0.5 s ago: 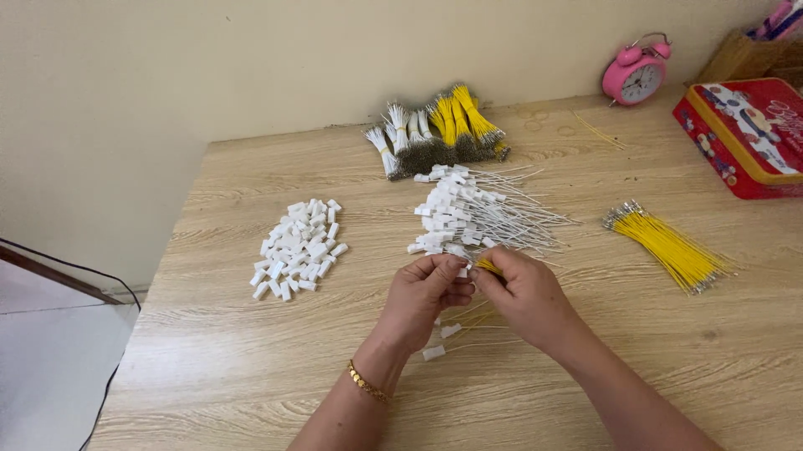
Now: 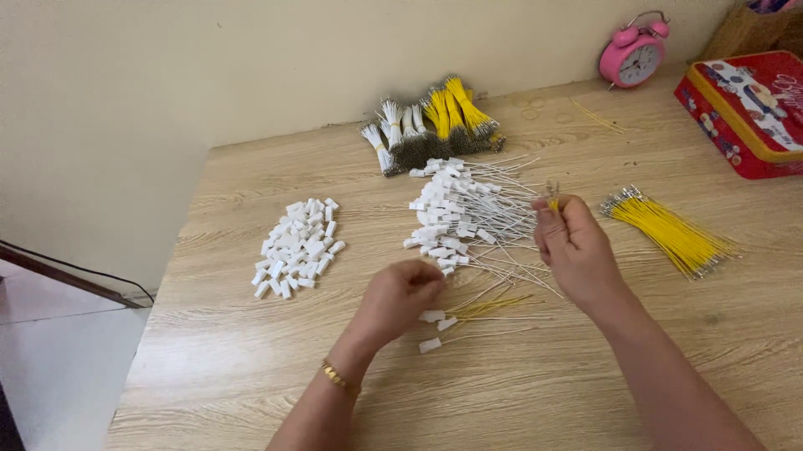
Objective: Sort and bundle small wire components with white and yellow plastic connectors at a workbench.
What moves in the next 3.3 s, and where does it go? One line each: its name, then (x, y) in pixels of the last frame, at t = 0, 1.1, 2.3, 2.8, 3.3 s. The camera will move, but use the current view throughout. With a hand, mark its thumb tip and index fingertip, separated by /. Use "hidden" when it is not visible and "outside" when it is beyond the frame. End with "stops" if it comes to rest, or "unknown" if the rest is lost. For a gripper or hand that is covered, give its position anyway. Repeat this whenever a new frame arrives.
small bunch of yellow wires: (553, 205) (514, 245) (501, 254) stops
white connector with wire: hidden (443, 250) (458, 261) (461, 261) (465, 262)
left hand: (445, 293)/(445, 284) (444, 262)/(445, 247) (441, 257)/(451, 251) (443, 259)/(453, 252) (447, 266)/(458, 258)
right hand: (546, 205)/(533, 212) (495, 255)/(493, 256) (484, 272)/(482, 270) stops

